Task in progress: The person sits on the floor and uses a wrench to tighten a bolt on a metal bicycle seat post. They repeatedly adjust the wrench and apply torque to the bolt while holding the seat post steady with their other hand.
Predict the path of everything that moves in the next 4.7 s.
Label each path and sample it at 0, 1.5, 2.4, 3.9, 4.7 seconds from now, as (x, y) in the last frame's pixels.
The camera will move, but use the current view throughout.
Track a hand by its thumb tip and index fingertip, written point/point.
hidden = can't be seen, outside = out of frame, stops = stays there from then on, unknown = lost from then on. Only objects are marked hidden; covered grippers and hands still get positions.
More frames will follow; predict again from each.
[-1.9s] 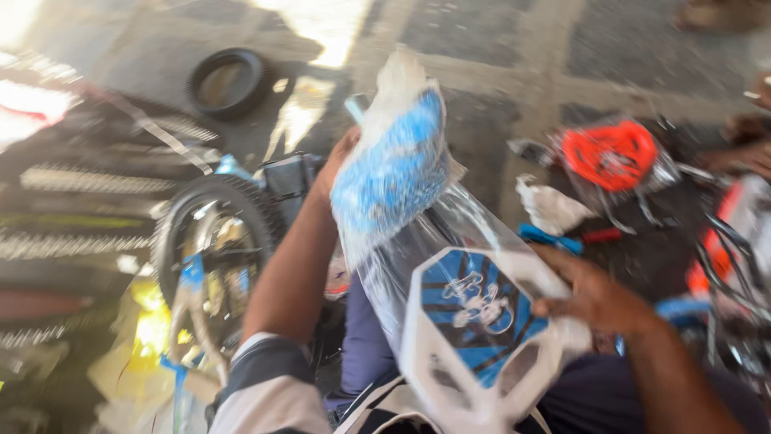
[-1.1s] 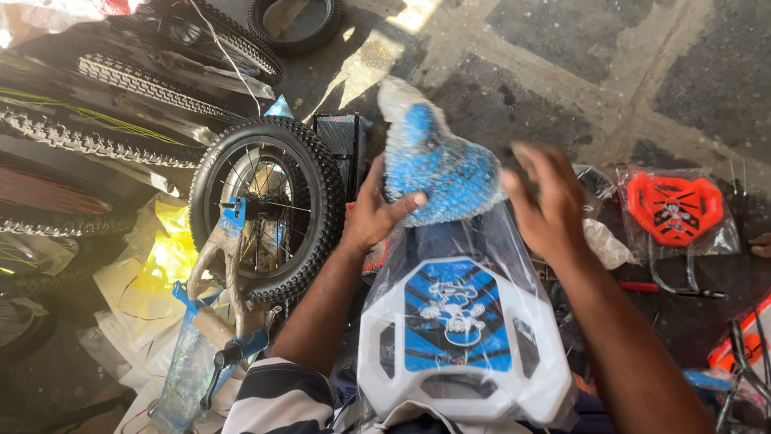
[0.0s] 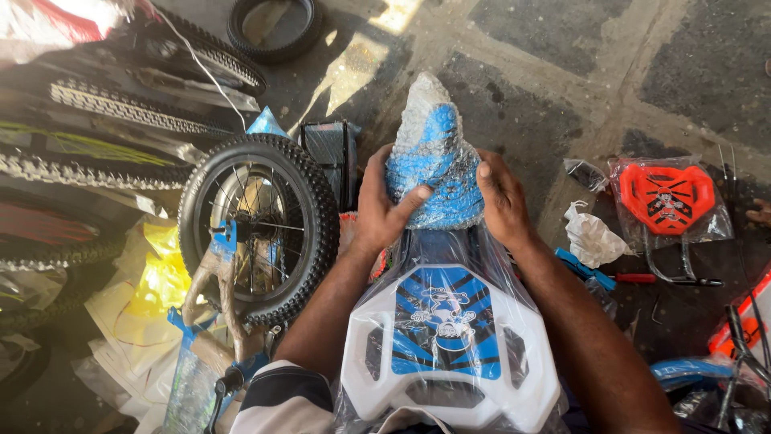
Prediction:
blue bubble-wrapped bicycle seat with metal post and white backrest: (441, 239) (439, 231) (441, 219) (503, 208) (513, 222)
left hand: (427, 194)/(392, 148) (426, 195)/(408, 169) (425, 185)/(418, 160) (509, 182)/(493, 180) (513, 208)/(510, 201)
right hand: (484, 170)/(467, 151) (477, 188)/(489, 157) (490, 187)/(512, 149) (481, 347)/(485, 334) (520, 339)/(528, 339)

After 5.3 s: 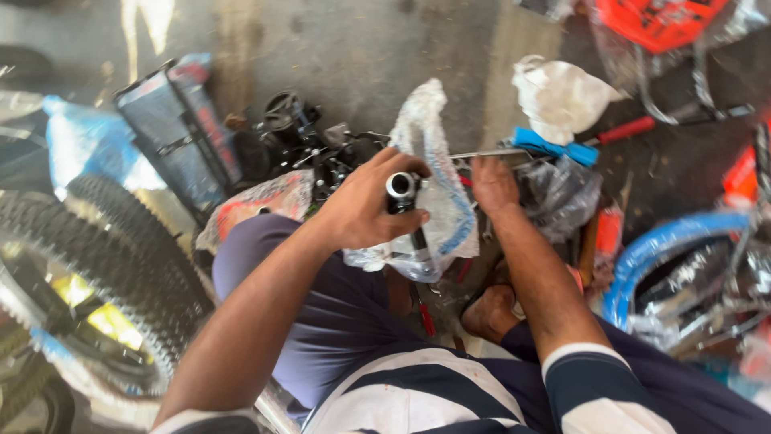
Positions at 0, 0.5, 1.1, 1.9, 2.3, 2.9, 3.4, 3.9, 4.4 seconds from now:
blue bubble-wrapped bicycle seat with metal post and white backrest: (424, 199) (428, 198) (486, 301) (569, 405) (563, 419) (576, 432) (590, 401) (671, 431) (488, 206)
silver open-ended wrench: (511, 185) (518, 165) (545, 183) (670, 266) (669, 280) (675, 287) (723, 244) outside (560, 209)
left hand: (421, 219)/(424, 174) (409, 173)/(415, 160) (403, 256)/(446, 245) (537, 387)/(564, 309) (543, 401)/(574, 337) (555, 413)/(576, 351) (566, 395)/(599, 323) (652, 418)/(609, 343) (488, 216)/(463, 167)
right hand: (479, 170)/(480, 165) (517, 177)/(514, 172) (594, 241)/(552, 208) (648, 406)/(590, 304) outside/(639, 333) outside/(724, 378) (750, 391)/(651, 311) outside/(760, 331) (555, 201)/(543, 193)

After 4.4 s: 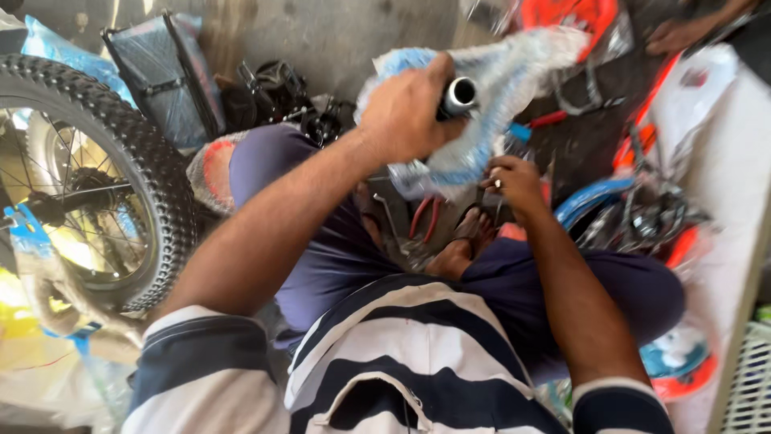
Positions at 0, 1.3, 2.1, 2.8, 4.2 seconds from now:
blue bubble-wrapped bicycle seat with metal post and white backrest: (464, 115) (442, 141) (436, 155) (480, 140) (523, 203)
red-handled pliers: (424, 215) (567, 121) (501, 163) (563, 184) hidden
left hand: (464, 122)/(446, 82) (441, 139)/(432, 115) (452, 155)/(443, 129) (444, 115)/(438, 109) (507, 160)/(537, 123)
right hand: (494, 172)/(484, 167) (536, 163)/(553, 131) (508, 188)/(526, 143) (543, 208)/(560, 176) (579, 172)/(536, 140)

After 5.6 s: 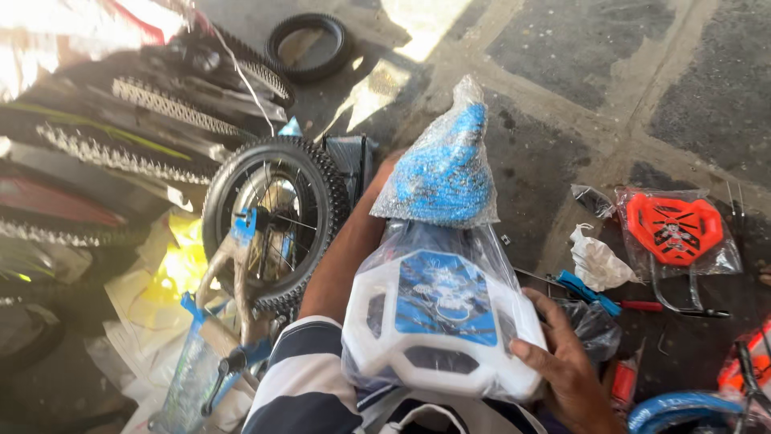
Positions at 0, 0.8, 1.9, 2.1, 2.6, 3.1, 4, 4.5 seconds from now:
blue bubble-wrapped bicycle seat with metal post and white backrest: (441, 241) (448, 243) (451, 239) (448, 229) (516, 212) (524, 262) (514, 276) (516, 279)
silver open-ended wrench: hidden hidden hidden hidden (527, 322) (539, 322) (577, 322) (561, 295)
left hand: (421, 150)/(431, 146) (452, 189)/(416, 149) (377, 121)/(399, 122) (401, 139)/(418, 150) (519, 176)/(504, 165) (524, 270)/(521, 249) (521, 298)/(517, 274) (518, 296)/(516, 273)
right hand: (519, 343)/(523, 293) (529, 335)/(524, 288) (541, 338)/(534, 286) (562, 314)/(541, 269) (566, 309)/(572, 316) (518, 338)/(518, 339) (566, 315)/(564, 307) (552, 290)/(554, 285)

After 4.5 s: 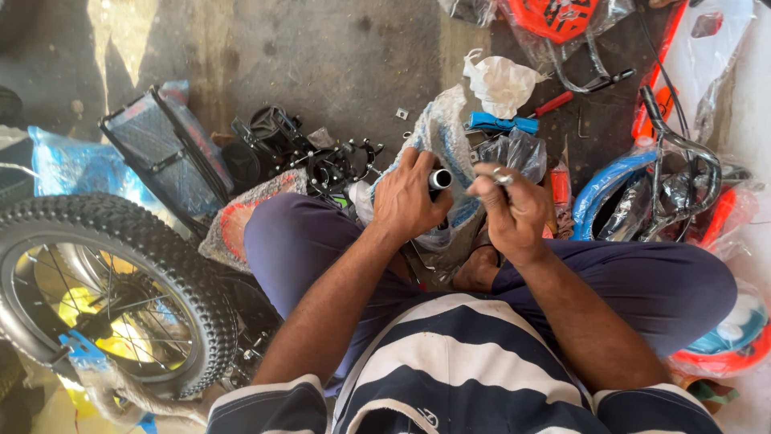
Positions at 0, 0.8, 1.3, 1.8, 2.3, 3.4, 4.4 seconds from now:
silver open-ended wrench: (492, 182) (500, 155) (491, 138) (499, 147) (502, 144) (482, 168) (493, 152)
right hand: (480, 183)/(479, 171) (505, 151)/(497, 150) (495, 121)/(483, 136) (491, 137)/(479, 149) (499, 135)/(488, 140) (474, 158)/(469, 163) (491, 148)/(482, 155)

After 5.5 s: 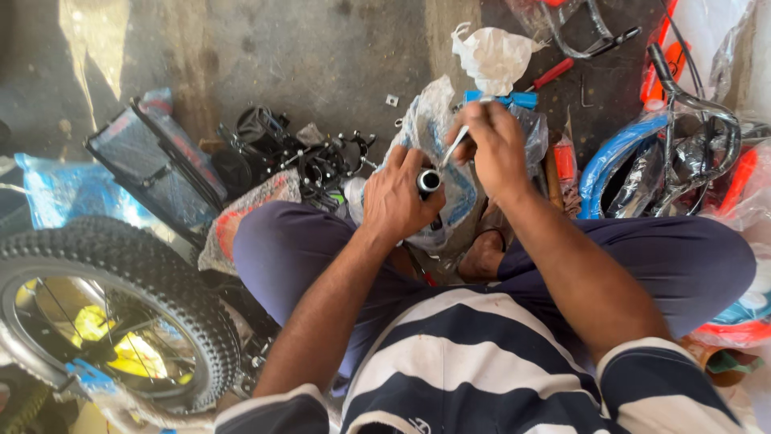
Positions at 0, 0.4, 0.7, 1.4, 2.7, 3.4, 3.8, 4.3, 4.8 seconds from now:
silver open-ended wrench: (461, 136) (489, 117) (461, 170) (463, 135) (469, 136) (478, 145) (477, 130) (473, 156) (453, 202)
right hand: (472, 107)/(461, 128) (497, 100)/(478, 118) (447, 162)/(446, 162) (471, 112)/(458, 128) (459, 134)/(451, 145) (477, 144)/(469, 146) (482, 114)/(467, 132) (463, 148)/(456, 148) (439, 198)/(443, 181)

